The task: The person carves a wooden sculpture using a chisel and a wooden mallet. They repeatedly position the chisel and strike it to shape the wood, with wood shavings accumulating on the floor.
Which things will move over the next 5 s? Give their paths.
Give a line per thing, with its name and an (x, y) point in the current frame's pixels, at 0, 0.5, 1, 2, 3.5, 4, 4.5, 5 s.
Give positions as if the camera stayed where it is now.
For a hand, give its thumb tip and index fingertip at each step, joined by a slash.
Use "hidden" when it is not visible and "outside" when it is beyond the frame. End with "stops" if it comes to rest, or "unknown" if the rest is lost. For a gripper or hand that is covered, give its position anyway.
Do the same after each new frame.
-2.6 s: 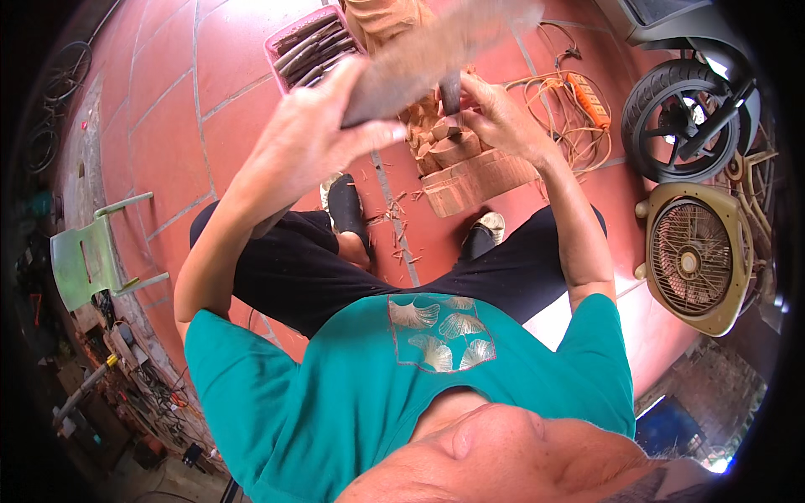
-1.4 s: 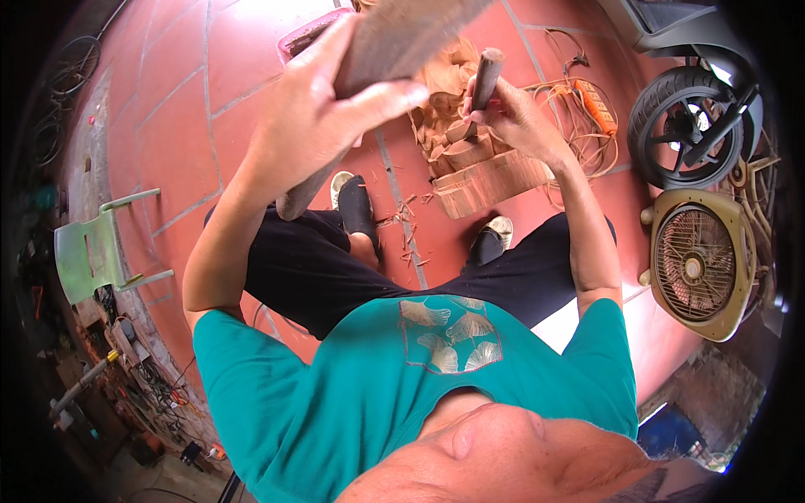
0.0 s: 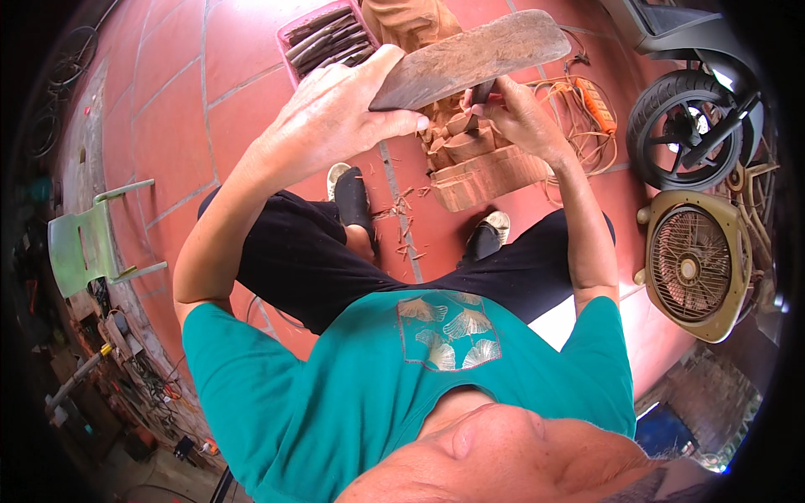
long flat wooden mallet: (396, 86) (386, 82) (384, 60) (376, 72) (396, 72) (416, 79) (400, 77) (407, 81)
wooden-handled carving chisel: (479, 97) (481, 91) (476, 83) (487, 80) (501, 97) (489, 101) (511, 82) (495, 96)
left hand: (418, 122)/(402, 64) (412, 115)/(390, 57) (427, 100)/(402, 40) (402, 108)/(375, 45) (437, 111)/(413, 38) (461, 126)/(434, 35) (426, 116)/(396, 62) (441, 121)/(410, 56)
right hand: (473, 108)/(471, 91) (477, 102)/(470, 85) (469, 107)/(465, 84) (478, 99)/(471, 74) (482, 115)/(482, 97) (477, 116)/(472, 102) (492, 98)/(492, 75) (479, 114)/(477, 93)

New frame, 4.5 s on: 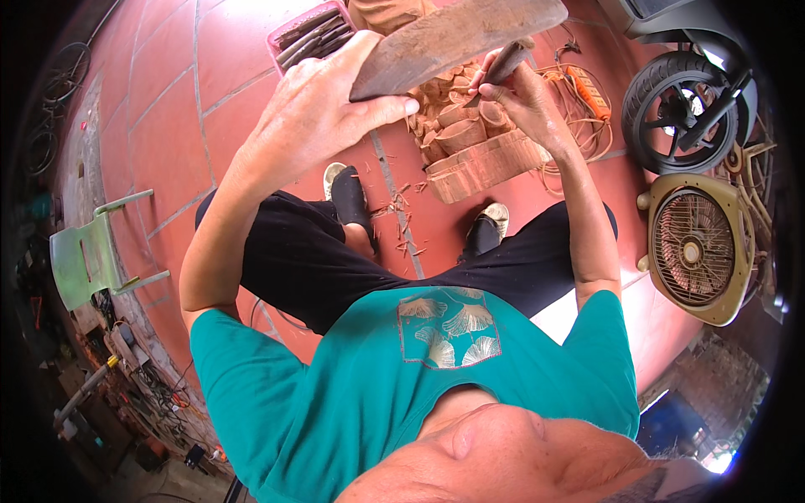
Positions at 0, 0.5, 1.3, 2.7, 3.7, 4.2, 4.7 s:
long flat wooden mallet: (384, 70) (389, 73) (393, 86) (349, 125) (306, 133) (316, 129) (277, 151)
wooden-handled carving chisel: (498, 70) (483, 86) (474, 94) (434, 96) (416, 100) (406, 104) (396, 110)
left hand: (412, 106)/(379, 57) (426, 110)/(392, 49) (415, 124)/(385, 59) (370, 155)/(341, 118) (342, 161)/(328, 153) (340, 161)/(330, 153) (310, 162)/(305, 150)
right hand: (480, 88)/(479, 65) (469, 105)/(464, 84) (462, 107)/(462, 91) (438, 116)/(424, 87) (423, 123)/(415, 99) (416, 124)/(402, 101) (416, 126)/(399, 104)

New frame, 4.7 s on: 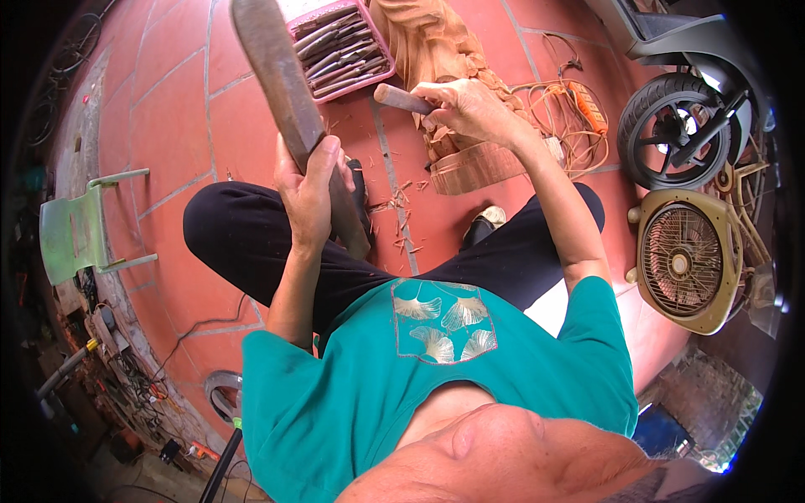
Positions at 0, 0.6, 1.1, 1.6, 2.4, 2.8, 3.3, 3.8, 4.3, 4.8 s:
long flat wooden mallet: (299, 123) (337, 133) (355, 130) (364, 130) (366, 131) (367, 133) (369, 132) (376, 133) (382, 134) (386, 134)
wooden-handled carving chisel: (413, 103) (481, 55) (504, 65) (497, 63) (488, 59) (493, 68) (508, 69) (524, 118) (513, 121) (519, 127)
left hand: (332, 137)/(327, 126) (359, 149)/(350, 149) (376, 148)/(368, 151) (383, 148)/(374, 153) (385, 150)/(375, 154) (386, 149)/(377, 153) (386, 151)/(376, 155) (394, 153)/(384, 155) (403, 155)/(392, 157) (405, 154)/(394, 157)
right hand: (429, 121)/(416, 98) (468, 70)/(467, 52) (493, 71)/(490, 54) (488, 66)/(482, 56) (480, 61)/(476, 59) (485, 68)/(482, 63) (499, 71)/(496, 59) (506, 120)/(517, 108) (491, 119)/(499, 109) (493, 123)/(493, 118)

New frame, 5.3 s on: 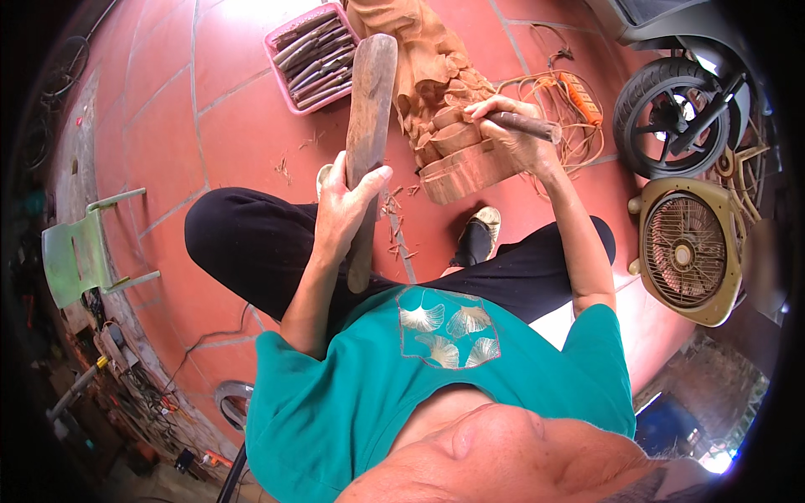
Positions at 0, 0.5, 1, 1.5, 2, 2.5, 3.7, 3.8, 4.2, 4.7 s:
long flat wooden mallet: (366, 148) (365, 152) (358, 150) (351, 150) (351, 150) (324, 159) (306, 171) (310, 166) (311, 173) (311, 173)
wooden-handled carving chisel: (508, 121) (507, 118) (500, 119) (508, 110) (510, 105) (528, 90) (510, 74) (501, 77) (467, 89) (466, 94)
left hand: (387, 168)/(375, 167) (387, 171)/(375, 168) (381, 171)/(371, 169) (377, 168)/(366, 170) (375, 167)/(368, 167) (341, 157)/(347, 151) (375, 162)/(375, 162) (379, 157)/(380, 157) (300, 178)/(292, 171) (324, 73)/(317, 66)
right hand: (481, 124)/(475, 119) (479, 122)/(472, 117) (475, 126)/(467, 123) (481, 116)/(469, 110) (484, 111)/(474, 105) (496, 92)/(487, 83) (502, 71)/(489, 70) (499, 73)/(483, 70) (472, 106)/(470, 83) (471, 109)/(468, 88)

